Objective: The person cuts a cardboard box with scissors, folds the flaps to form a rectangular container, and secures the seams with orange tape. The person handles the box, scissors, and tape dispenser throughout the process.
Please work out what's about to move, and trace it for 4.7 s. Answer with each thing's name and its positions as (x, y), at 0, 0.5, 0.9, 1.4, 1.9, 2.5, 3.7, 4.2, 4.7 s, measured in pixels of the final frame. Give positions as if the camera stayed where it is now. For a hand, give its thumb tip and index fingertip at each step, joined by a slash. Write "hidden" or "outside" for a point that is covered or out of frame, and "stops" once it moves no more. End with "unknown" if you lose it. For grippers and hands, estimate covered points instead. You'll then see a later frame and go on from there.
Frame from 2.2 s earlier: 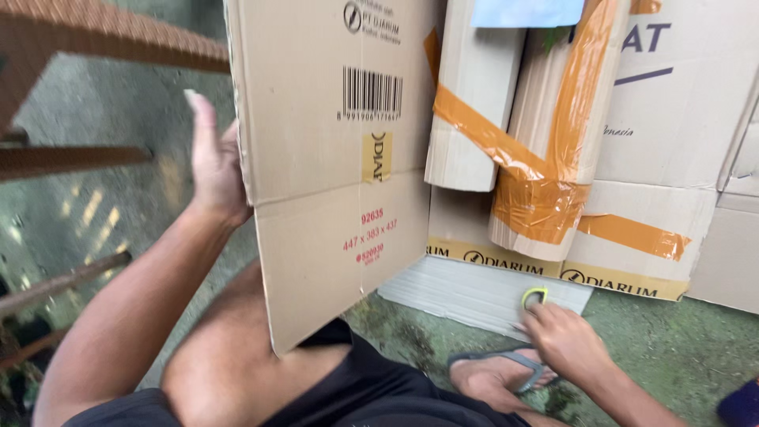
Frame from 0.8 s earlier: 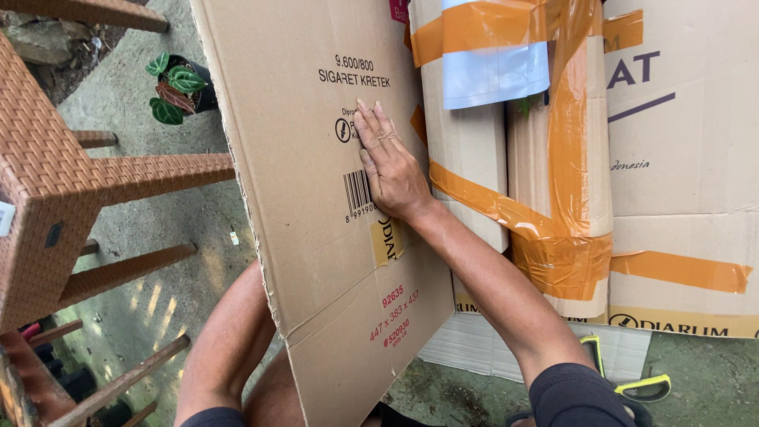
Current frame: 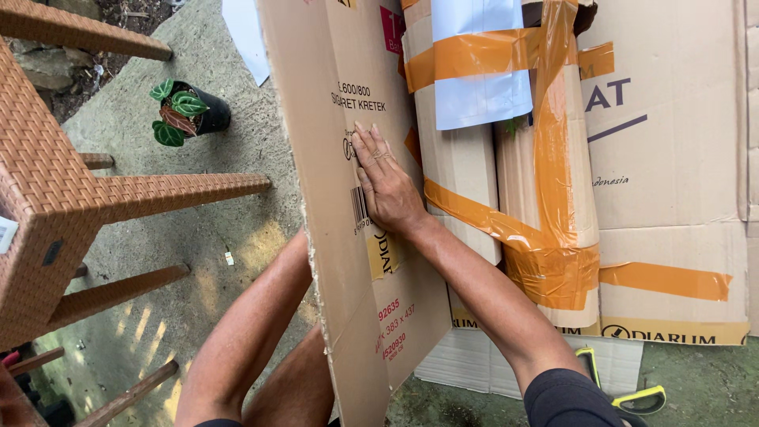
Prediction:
brown cardboard box: (439, 190) (473, 183) (501, 173) (552, 163) (565, 153) (581, 113) (512, 54) (486, 64) (549, 39)
left hand: (333, 162)/(367, 159) (357, 138)/(342, 107) (407, 122)/(378, 79) (456, 103)/(442, 56) (477, 95)/(458, 45) (507, 31)/outside outside outside outside
right hand: (362, 170)/(355, 133) (366, 169)/(365, 131) (420, 161)/(387, 154) (496, 164)/(454, 160) (561, 139)/(522, 140) (566, 150)/(553, 137) (546, 276)/(575, 261) (515, 254)/(531, 247) (579, 233)/(587, 229)

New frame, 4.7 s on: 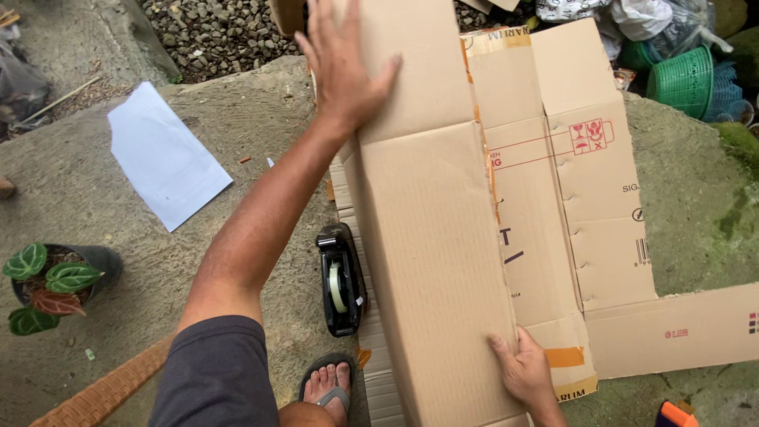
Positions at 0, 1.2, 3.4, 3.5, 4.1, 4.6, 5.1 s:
brown cardboard box: (463, 213) (461, 232) (463, 250) (463, 249) (422, 282) (444, 283) (455, 276)
left hand: (401, 62)/outside (450, 156)/(454, 120) unknown
right hand: (495, 335)/(494, 326) (387, 286)/(430, 229) (385, 302)/(408, 247) (381, 324)/(408, 273) (529, 374)/(551, 371) (573, 362)/(570, 369) (586, 378)/(574, 368)

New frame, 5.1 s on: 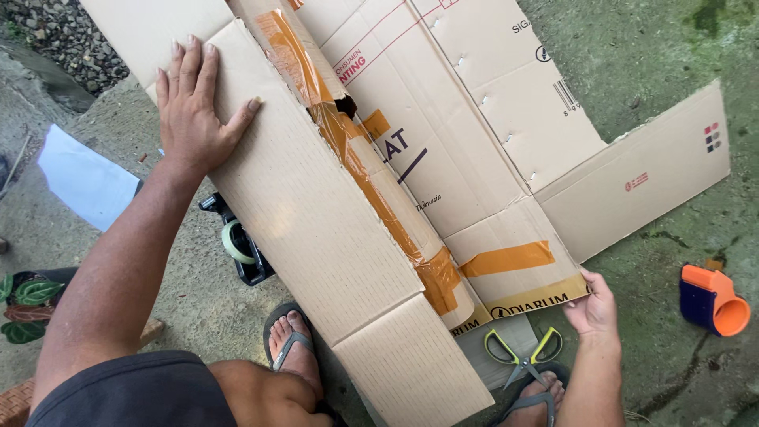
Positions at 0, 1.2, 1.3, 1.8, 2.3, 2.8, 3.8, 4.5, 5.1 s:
brown cardboard box: (362, 190) (360, 180) (359, 182) (356, 188) (356, 174) (349, 158) (316, 199) (338, 231) (332, 180)
left hand: (256, 103)/(212, 47) (268, 96)/(220, 40) (270, 94)/(223, 39) (267, 101)/(288, 80) (269, 106)/(288, 82) (284, 94)/(301, 75) (301, 100)/(315, 87) (282, 114)/(286, 113) (301, 185)/(240, 172)
right hand: (584, 260)/(569, 254) (557, 295)/(539, 292) (550, 302)/(538, 303) (521, 314)/(524, 321) (498, 183)/(534, 150) (557, 182)/(588, 185) (398, 293)/(410, 272) (478, 270)/(547, 195) (376, 213)/(412, 155)

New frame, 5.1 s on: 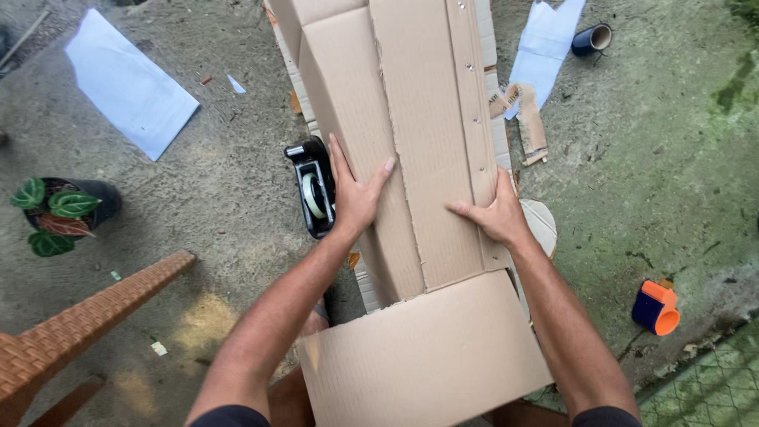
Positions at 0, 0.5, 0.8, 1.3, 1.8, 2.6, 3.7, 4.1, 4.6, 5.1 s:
brown cardboard box: (415, 166) (408, 133) (398, 132) (396, 126) (407, 127) (388, 122) (370, 177) (363, 183) (359, 201) (329, 210)
left hand: (391, 165)/(325, 135) (388, 179)/(323, 133) (370, 132)/(323, 117) (398, 112)/(329, 106) (394, 109)/(343, 103) outside outside outside (298, 56)/(377, 94) (323, 110)/(365, 137)
right hand: (450, 204)/(485, 160) (406, 94)/outside (400, 106)/(461, 10) (403, 113)/(466, 28) (414, 109)/(473, 47) (393, 142)/(468, 93) (383, 149)/(427, 161) (357, 124)/(397, 143) (304, 70)/(372, 110) (264, 94)/(258, 179)

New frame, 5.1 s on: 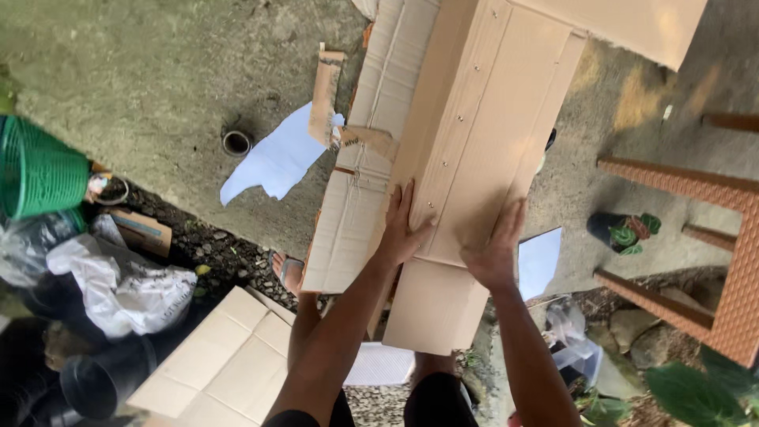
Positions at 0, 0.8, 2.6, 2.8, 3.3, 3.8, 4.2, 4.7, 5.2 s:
brown cardboard box: (480, 148) (437, 187) (427, 258) (431, 251) (446, 203) (448, 212) (449, 221) (443, 235) (432, 269)
left hand: (438, 220)/(410, 179) (399, 216)/(380, 176) (421, 218)/(403, 176) (429, 212)/(409, 164) (440, 207)/(420, 135) (455, 219)/(425, 147) (457, 217)/(424, 150) (449, 199)/(418, 144) (419, 241)/(409, 196)
right hand: (463, 246)/(511, 206) (446, 237)/(491, 196) (429, 317)/(456, 287) (446, 301)/(466, 285) (477, 223)/(503, 188) (482, 232)/(500, 197) (485, 235)/(498, 199) (480, 264)/(497, 235) (435, 319)/(458, 293)

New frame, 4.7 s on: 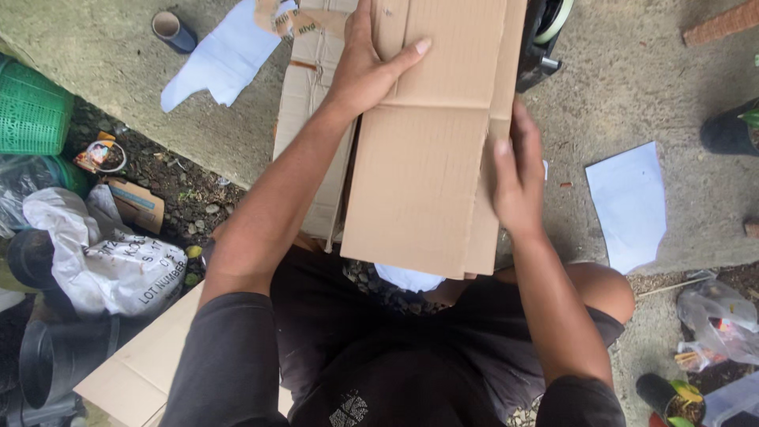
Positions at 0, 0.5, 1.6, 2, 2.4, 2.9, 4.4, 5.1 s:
brown cardboard box: (433, 119) (417, 161) (415, 174) (419, 167) (416, 132) (423, 123) (424, 182) (414, 191)
left hand: (425, 50)/outside (379, 99)/(369, 58) (366, 180)/(349, 128) (370, 205)/(356, 149) (383, 157)/(330, 73) (412, 65)/(371, 7) (424, 132)/(393, 115) (401, 136)/(389, 136)
right hand: (493, 140)/(517, 99) (443, 258)/(465, 195) (507, 221)/(520, 187) (456, 232)/(450, 184) (451, 120)/(492, 47) (457, 93)/(512, 17) (465, 139)/(484, 102) (457, 174)/(464, 149)

